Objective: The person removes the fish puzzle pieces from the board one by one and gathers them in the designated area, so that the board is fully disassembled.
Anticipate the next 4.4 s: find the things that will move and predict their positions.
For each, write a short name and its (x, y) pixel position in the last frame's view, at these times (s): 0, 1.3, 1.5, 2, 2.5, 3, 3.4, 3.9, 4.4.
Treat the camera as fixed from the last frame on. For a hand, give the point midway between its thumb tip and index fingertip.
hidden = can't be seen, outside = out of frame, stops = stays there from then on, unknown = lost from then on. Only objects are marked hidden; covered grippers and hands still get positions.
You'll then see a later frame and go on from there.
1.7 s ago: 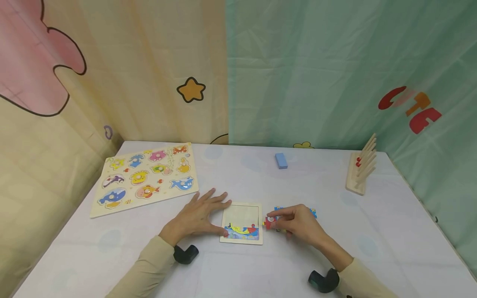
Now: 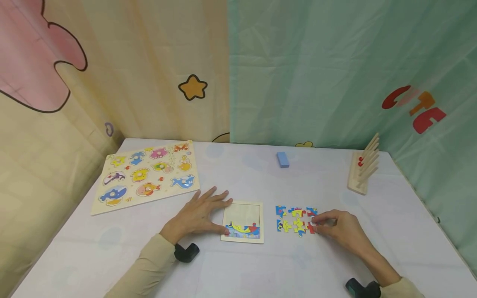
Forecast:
blue corner jigsaw piece with pink spot: (230, 231) (230, 231) (230, 231) (230, 231) (230, 230) (228, 235) (231, 225) (247, 228) (273, 235)
right hand: (314, 229) (255, 221) (239, 223) (235, 228) (234, 228) (227, 238) (230, 227) (246, 226) (273, 233)

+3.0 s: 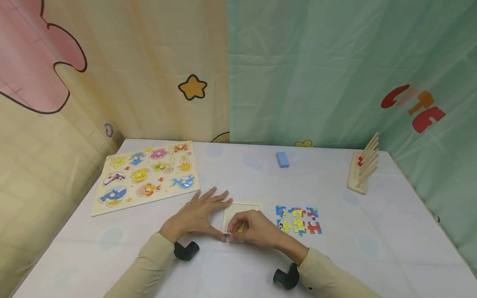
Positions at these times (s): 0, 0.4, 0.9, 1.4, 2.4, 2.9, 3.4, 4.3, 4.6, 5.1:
blue corner jigsaw piece with pink spot: (229, 235) (232, 225) (247, 228) (274, 235) (283, 242) (283, 242) (283, 242) hidden hidden hidden
right hand: (227, 238) (230, 227) (247, 226) (273, 233) (285, 242) (285, 242) (285, 239) (248, 234) stops

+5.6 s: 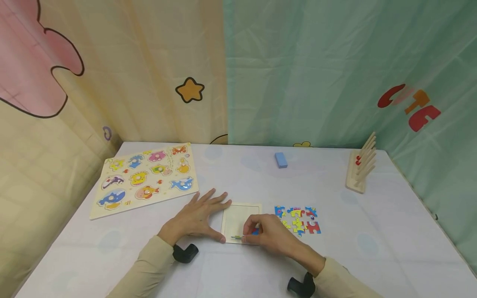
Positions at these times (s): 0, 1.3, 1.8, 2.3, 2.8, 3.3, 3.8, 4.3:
yellow and blue jigsaw piece: (239, 238) (256, 232) (283, 236) (299, 242) (300, 242) (300, 243) (301, 242) hidden
right hand: (242, 240) (260, 231) (285, 235) (301, 243) (303, 245) (303, 245) (300, 236) (265, 230)

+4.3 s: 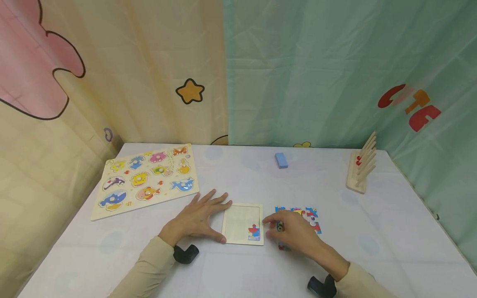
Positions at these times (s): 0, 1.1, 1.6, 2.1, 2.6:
red and blue corner jigsaw piece: (253, 232) (253, 232) (253, 235) (255, 234) (267, 234)
right hand: (265, 231) (255, 236) (254, 237) (253, 238) (264, 236)

